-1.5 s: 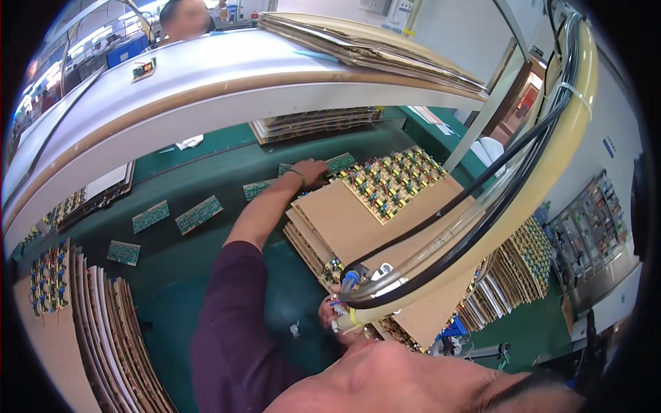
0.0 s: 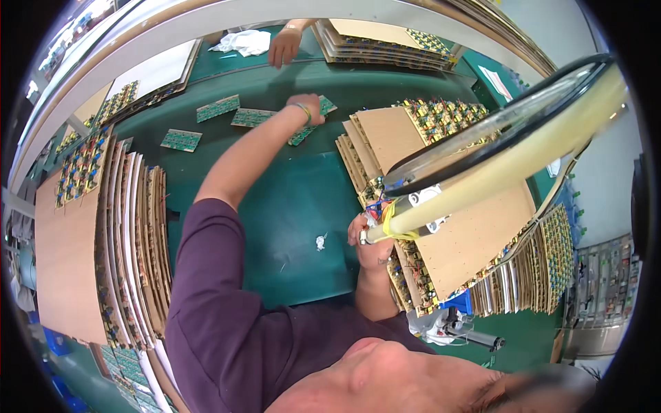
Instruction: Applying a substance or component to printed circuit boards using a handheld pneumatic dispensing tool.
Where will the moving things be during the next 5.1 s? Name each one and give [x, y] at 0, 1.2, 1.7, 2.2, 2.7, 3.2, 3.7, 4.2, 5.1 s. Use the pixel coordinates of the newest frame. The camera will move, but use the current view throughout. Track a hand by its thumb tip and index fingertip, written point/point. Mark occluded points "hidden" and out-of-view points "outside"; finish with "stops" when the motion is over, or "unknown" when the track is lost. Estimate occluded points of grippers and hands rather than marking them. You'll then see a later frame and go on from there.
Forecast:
pneumatic glue dispenser: [398, 221] [403, 235] stops
circuit board: [323, 106] [423, 96] [413, 114] [376, 114] [375, 114] [363, 121] [352, 128] [341, 136] hidden
circuit board: [303, 131] [389, 104] hidden hidden hidden hidden hidden hidden hidden
circuit board: [254, 118] [365, 113] [351, 125] [346, 127] [338, 131] [380, 100] [537, 158] [512, 158] [514, 173]
circuit board: [218, 107] [218, 107] [218, 107] [218, 107] [218, 107] [218, 107] [270, 95] [292, 92] [419, 92]
circuit board: [181, 140] [181, 140] [181, 140] [181, 140] [181, 140] [181, 140] [181, 140] [248, 118] [401, 95]
left hand: [321, 122]/[312, 102] [384, 101]/[392, 102] [360, 103]/[367, 117] [346, 105]/[359, 113] [345, 107]/[359, 119] [392, 99]/[398, 104] [269, 107]/[266, 88] [209, 128]/[218, 110] [415, 117]/[418, 96]
right hand: [349, 224]/[369, 204] [378, 147]/[417, 101] [404, 143]/[423, 119] [386, 137]/[398, 121] [388, 131]/[403, 123] [385, 134]/[402, 90] [528, 175]/[544, 160] [516, 184]/[524, 166] [405, 148]/[422, 93]

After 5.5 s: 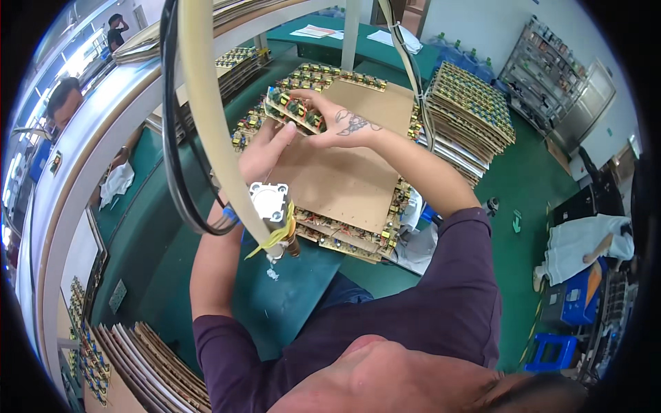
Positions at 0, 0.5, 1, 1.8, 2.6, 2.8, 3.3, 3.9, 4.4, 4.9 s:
pneumatic glue dispenser: [275, 225] [275, 225] [275, 225] [284, 232] [271, 251] [267, 262] [220, 321] [232, 327] stops
circuit board: [296, 108] [338, 87] hidden hidden [345, 127] [345, 127] hidden hidden hidden hidden
circuit board: [288, 119] [337, 93] hidden hidden hidden hidden hidden hidden hidden hidden
circuit board: [117, 295] [117, 295] [117, 295] [140, 239] [256, 342] [234, 346] [248, 332] [260, 332] stops
left hand: [294, 126]/[289, 110] [205, 192]/[213, 177] [172, 221]/[168, 213] [176, 217]/[157, 199] [267, 329]/[243, 307] [249, 331]/[229, 310] [266, 332]/[242, 315] [276, 334]/[255, 314] [277, 334]/[254, 313] [270, 334]/[250, 316]
right hand: [309, 144]/[293, 94] [355, 100]/[348, 74] [352, 107]/[349, 83] [293, 258]/[292, 211] [268, 282]/[250, 267] [271, 293]/[249, 274] [247, 307]/[214, 282] [253, 317]/[219, 291] [256, 319]/[223, 289] [259, 316]/[226, 288]

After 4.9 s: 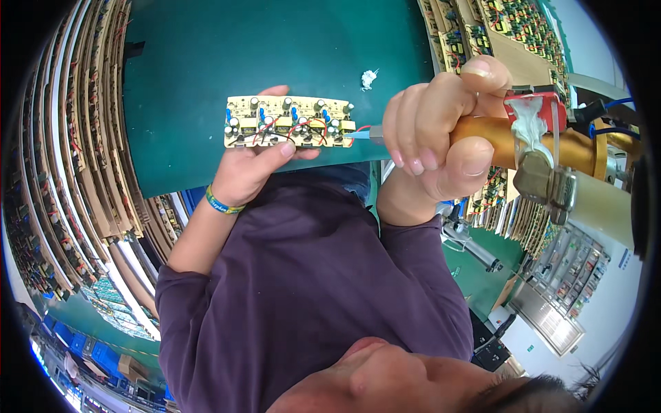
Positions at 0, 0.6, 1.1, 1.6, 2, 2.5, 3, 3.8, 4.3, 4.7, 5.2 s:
pneumatic glue dispenser: [542, 153] [541, 155] [544, 160] [536, 156] [536, 156] [540, 156] [539, 157] [536, 168] [539, 167] [540, 170] [547, 165]
circuit board: [288, 122] [294, 122] [298, 123] [305, 125] [305, 126] [307, 126] [314, 130] [322, 133] [325, 133] [327, 133] [330, 135]
right hand: [486, 162]/[467, 36] [488, 161]/[468, 43] [490, 174]/[459, 25] [476, 171]/[450, 38] [475, 171]/[455, 49] [486, 174]/[459, 27] [477, 174]/[448, 22] [474, 218]/[450, 47] [478, 214]/[454, 74] [481, 210]/[460, 75] [491, 219]/[475, 34]

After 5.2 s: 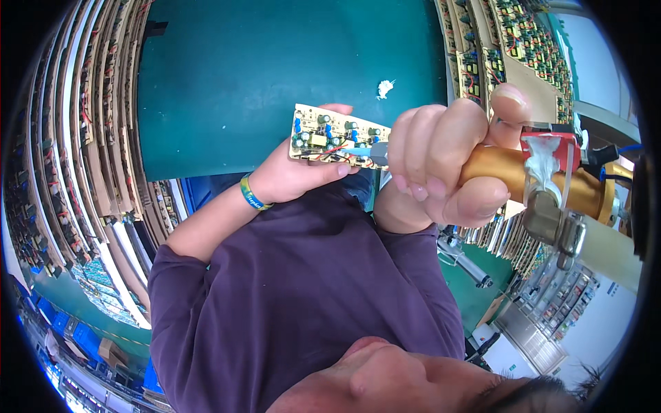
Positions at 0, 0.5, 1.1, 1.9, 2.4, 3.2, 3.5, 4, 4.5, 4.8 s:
pneumatic glue dispenser: [547, 186] [545, 185] [547, 187] [538, 197] [539, 198] [539, 197] [535, 199] [550, 189] [542, 185] [543, 187]
circuit board: [347, 138] [351, 142] [352, 143] [357, 143] [357, 143] [360, 149] stops
left hand: [348, 166]/[349, 108] [351, 170]/[355, 114] [353, 170]/[356, 113] [361, 173]/[363, 114] [361, 173]/[363, 116] [364, 177]/[366, 122] [366, 178]/[369, 123] [363, 175]/[366, 120] stops
right hand: [501, 226]/[505, 66] [497, 226]/[502, 71] [506, 225]/[506, 56] [485, 236]/[477, 99] [486, 240]/[484, 114] [485, 245]/[485, 70] [485, 245]/[481, 96] [497, 217]/[477, 37] [493, 209]/[479, 82] [493, 209]/[480, 80]

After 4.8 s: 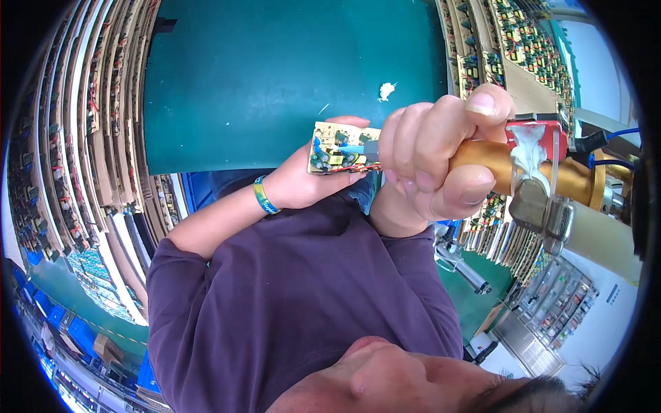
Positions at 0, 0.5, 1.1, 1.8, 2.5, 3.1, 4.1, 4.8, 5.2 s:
pneumatic glue dispenser: [535, 173] [535, 167] [533, 168] [542, 160] [540, 157] [543, 156] [544, 156] [565, 130] [562, 130]
circuit board: [360, 149] [354, 148] [350, 147] [343, 145] [337, 144] [333, 143] [322, 139] [283, 98] [171, 204]
left hand: [361, 172]/[368, 124] [354, 171]/[358, 122] [353, 172]/[356, 122] [346, 171]/[349, 116] [344, 168]/[345, 113] [340, 166]/[342, 111] [333, 163]/[335, 106] [278, 130]/[282, 100] [151, 278]/[117, 220]
right hand: [486, 197]/[469, 72] [498, 188]/[480, 53] [496, 180]/[481, 82] [506, 178]/[488, 54] [499, 160]/[492, 79] [506, 154]/[500, 66] [506, 146]/[499, 73] [508, 116]/[505, 54] [506, 119]/[502, 63]

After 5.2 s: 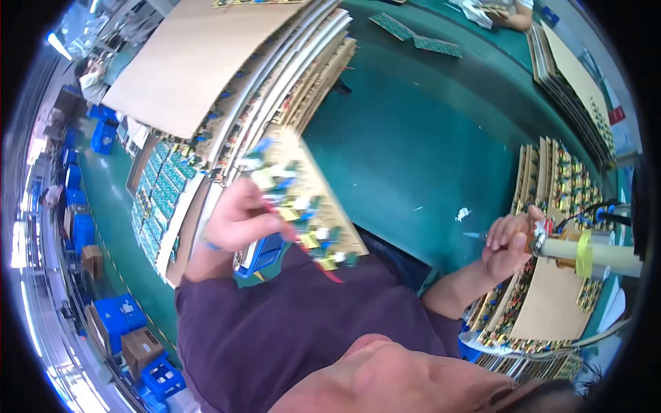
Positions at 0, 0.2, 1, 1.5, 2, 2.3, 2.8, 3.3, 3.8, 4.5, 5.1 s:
pneumatic glue dispenser: [563, 248] [562, 243] [550, 239] [554, 237] [556, 236] [556, 234] [555, 230] [553, 237] [562, 230] [546, 239] [560, 240]
circuit board: [305, 201] [156, 166] outside [214, 2] [223, 0] outside outside outside outside outside hidden
circuit board: [438, 46] [438, 46] [438, 46] [438, 46] [438, 46] [438, 46] [438, 46] [438, 46] [438, 46] [510, 89] [410, 192]
left hand: [278, 224]/[284, 179] [133, 180]/[137, 125] outside [209, 8]/outside [220, 3]/outside [220, 1]/outside [218, 0]/outside [130, 8]/outside [471, 104]/[473, 93] [497, 112]/[495, 84] [405, 216]/[416, 182]
right hand: [525, 237]/[534, 202] [523, 236]/[531, 201] [518, 225]/[524, 200] stops

